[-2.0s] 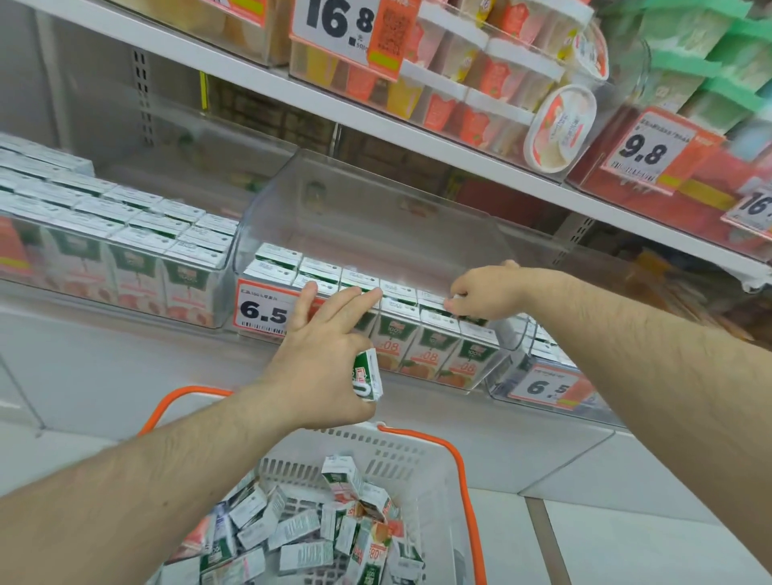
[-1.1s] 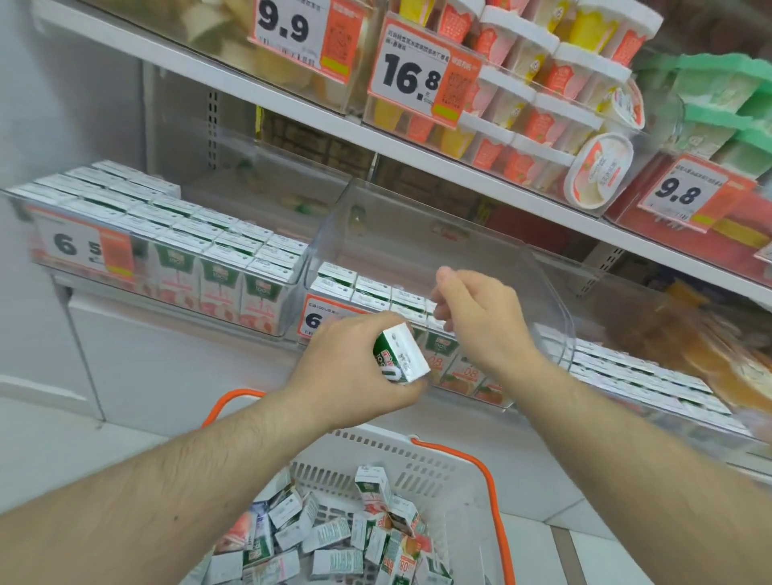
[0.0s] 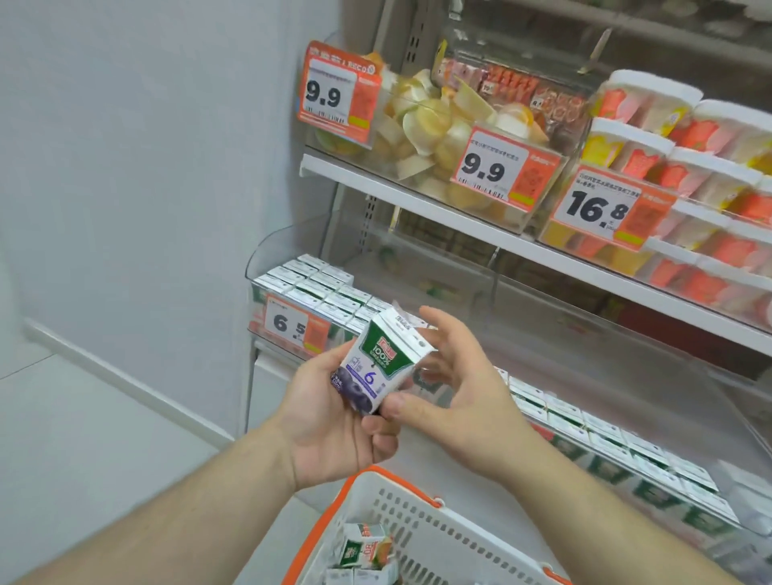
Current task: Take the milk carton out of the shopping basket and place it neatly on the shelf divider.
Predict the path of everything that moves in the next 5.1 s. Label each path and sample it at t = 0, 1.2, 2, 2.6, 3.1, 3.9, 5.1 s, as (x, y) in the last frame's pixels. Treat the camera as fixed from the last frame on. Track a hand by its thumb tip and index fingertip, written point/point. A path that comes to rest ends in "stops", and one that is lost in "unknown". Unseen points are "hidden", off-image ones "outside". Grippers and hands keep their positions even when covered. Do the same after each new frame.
purple grape juice carton: (381, 359) (365, 288) stops
purple grape juice carton: hidden hidden hidden hidden hidden outside (449, 566)
left hand: (373, 342)/(415, 373) (352, 316)/(314, 283) (375, 341)/(340, 292) (392, 569)/(396, 530) outside outside (437, 576)/(474, 517)
right hand: (380, 405)/(413, 307) (369, 288)/(368, 289) (391, 270)/(393, 296) (434, 517)/(444, 558) outside outside outside/(545, 554)

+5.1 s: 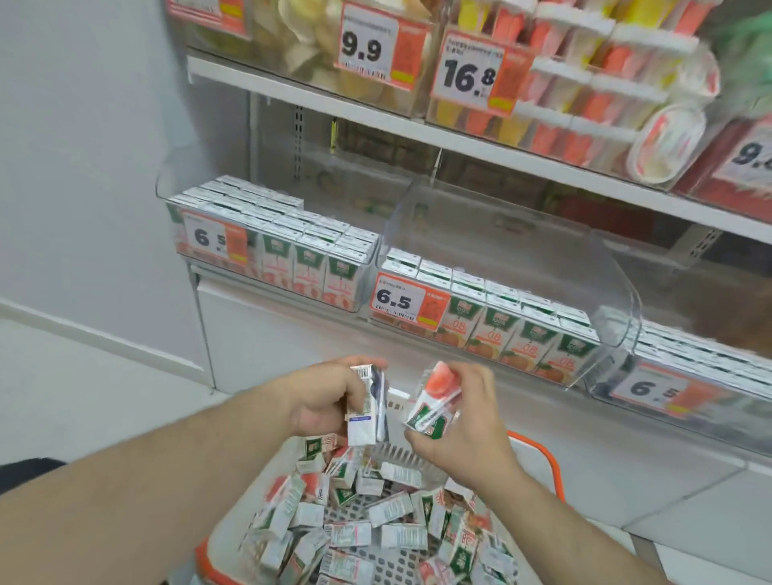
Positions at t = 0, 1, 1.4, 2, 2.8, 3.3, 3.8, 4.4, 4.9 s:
pink peach juice carton: (434, 399) (356, 303) (319, 272) (310, 172) (310, 209) stops
purple grape juice carton: (365, 405) (309, 311) (283, 285) (250, 231) (263, 233) (248, 241) (313, 266) (388, 312) (416, 330)
left hand: (353, 412)/(388, 371) (352, 335)/(364, 294) (329, 305)/(336, 266) (288, 227)/(263, 197) (296, 226)/(278, 225) (291, 213)/(274, 204) (310, 234)/(314, 211) (366, 328)/(386, 290) (396, 378)/(419, 350)
right hand: (405, 433)/(433, 378) (408, 251)/(347, 286) (320, 288)/(335, 238) (302, 181)/(312, 157) (313, 208)/(313, 219) (317, 180)/(326, 184) (351, 271)/(344, 279) (374, 336)/(382, 296) (395, 352)/(400, 307)

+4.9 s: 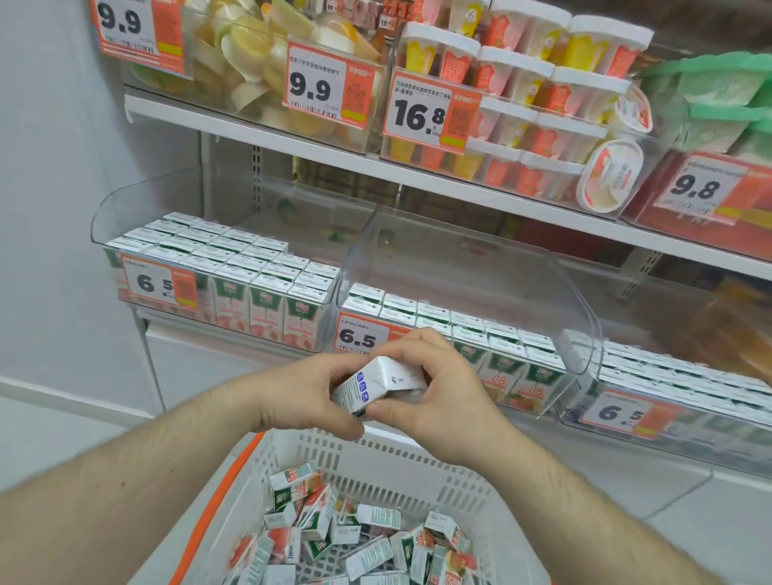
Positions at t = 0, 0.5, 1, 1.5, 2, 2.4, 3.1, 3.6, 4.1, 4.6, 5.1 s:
purple grape juice carton: (379, 384) (449, 362) (581, 372) (696, 326) (605, 314) (590, 327) (630, 345) (630, 345) hidden hidden hidden
green apple juice carton: hidden hidden hidden hidden hidden hidden hidden hidden hidden outside (451, 533)
pink peach juice carton: hidden hidden hidden hidden hidden hidden hidden (392, 582) (392, 582) outside (396, 530)
left hand: (361, 433)/(385, 399) (459, 407)/(462, 359) (547, 401)/(542, 377) (627, 359)/(593, 315) (612, 364)/(578, 323) (613, 363)/(581, 322) (595, 348)/(593, 327) (437, 497)/(444, 486) (371, 575)/(374, 553) outside/(378, 562) (354, 551)/(392, 513)
right hand: (358, 407)/(362, 358) (441, 387)/(467, 339) (557, 385)/(556, 340) (663, 341)/(674, 297) (589, 333)/(585, 318) (575, 312)/(567, 330) (630, 295)/(626, 327) (477, 455)/(496, 493) outside/(430, 531) outside/(421, 526) (441, 566)/(434, 475)

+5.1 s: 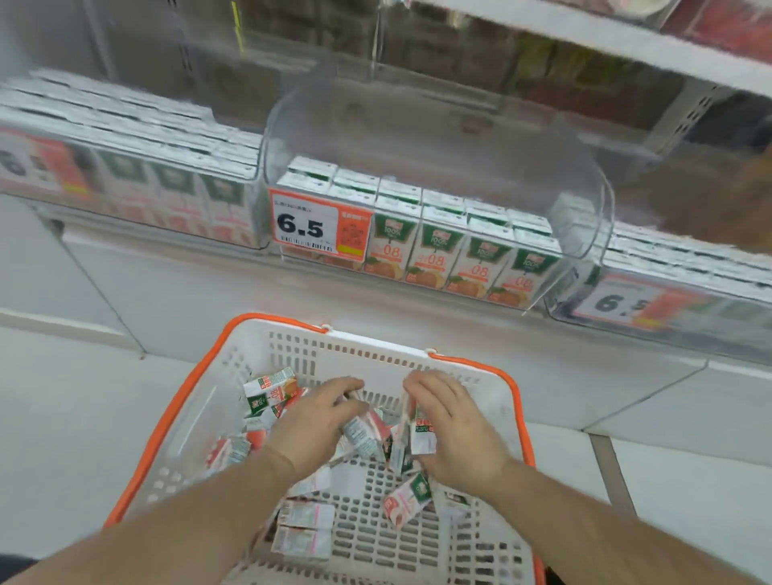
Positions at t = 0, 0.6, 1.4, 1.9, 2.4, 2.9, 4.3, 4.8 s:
green apple juice carton: (422, 431) (441, 310) (389, 274) (356, 265) (344, 80) (317, 144) (321, 154) (321, 154)
pink peach juice carton: (365, 429) (336, 326) (295, 381) (289, 346) (257, 231) (245, 244) (148, 129) (147, 57)
left hand: (325, 449)/(362, 414) (340, 334)/(334, 313) (369, 338)/(373, 306) (344, 304)/(367, 256) (297, 150)/(272, 106) (290, 169)/(261, 168) (193, 173)/(156, 43) (180, 128)/(169, 58)
right hand: (412, 460)/(404, 377) (405, 359)/(476, 236) (415, 226)/(353, 296) (356, 314)/(332, 271) (330, 94)/(355, 69) (319, 158)/(320, 154) (198, 191)/(184, 121) (167, 98)/(165, 59)

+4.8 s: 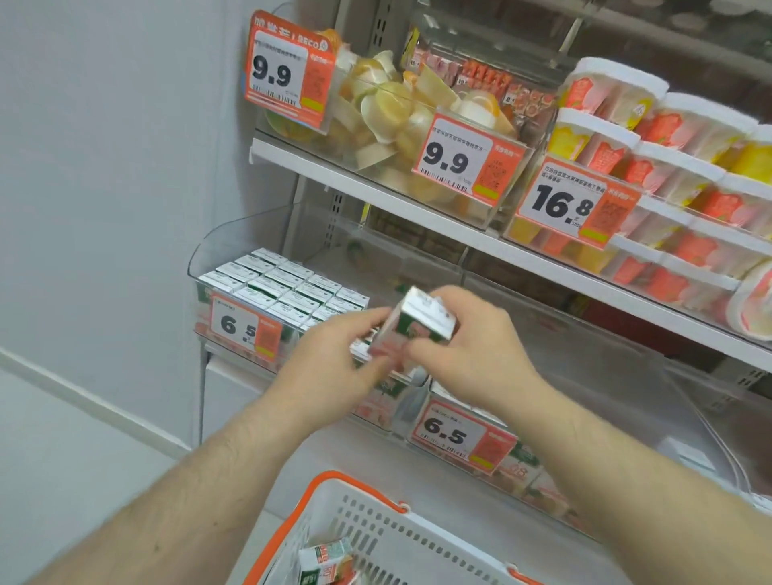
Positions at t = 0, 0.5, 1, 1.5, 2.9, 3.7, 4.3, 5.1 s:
pink peach juice carton: (413, 326) (393, 301) (383, 313) (380, 309) hidden hidden hidden (381, 310)
pink peach juice carton: hidden hidden hidden hidden outside outside outside (530, 537)
pink peach juice carton: hidden hidden hidden hidden outside outside outside (382, 578)
left hand: (397, 356)/(407, 311) (384, 357)/(346, 299) (385, 356)/(346, 294) (386, 359)/(349, 289) outside outside outside (463, 508)/(460, 535)
right hand: (407, 345)/(412, 318) (394, 313)/(397, 311) (389, 311)/(375, 314) (394, 313)/(389, 323) outside outside outside (526, 553)/(504, 531)

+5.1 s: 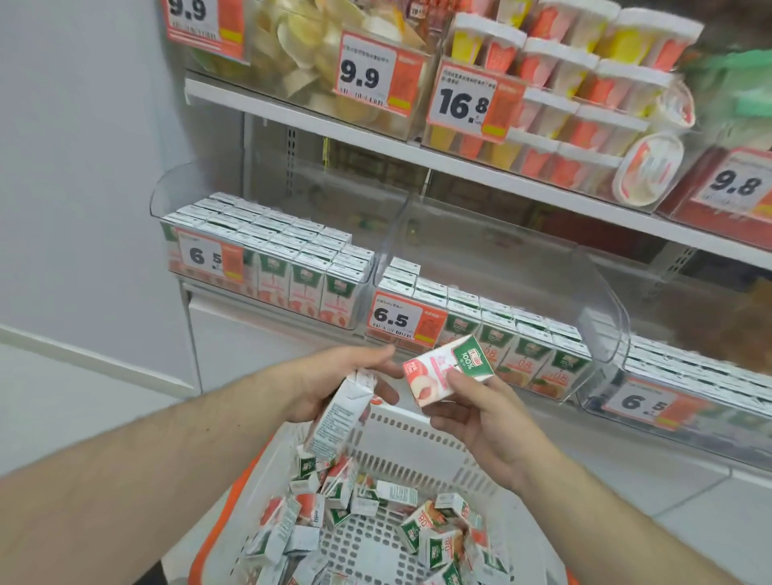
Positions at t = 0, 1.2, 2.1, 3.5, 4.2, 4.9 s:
pink peach juice carton: (448, 369) (350, 204) (363, 244) (346, 245) hidden hidden
pink peach juice carton: (341, 416) hidden hidden (299, 186) (235, 192) (240, 194)
left hand: (397, 357)/(402, 383) (305, 247)/(281, 230) (319, 255)/(293, 251) (235, 223)/(215, 204) (237, 234)/(202, 211) (238, 229)/(192, 207)
right hand: (442, 377)/(434, 374) (357, 214)/(357, 192) (377, 242)/(370, 248) (296, 193)/(302, 183) (247, 203)/(247, 203) (258, 181)/(262, 197)

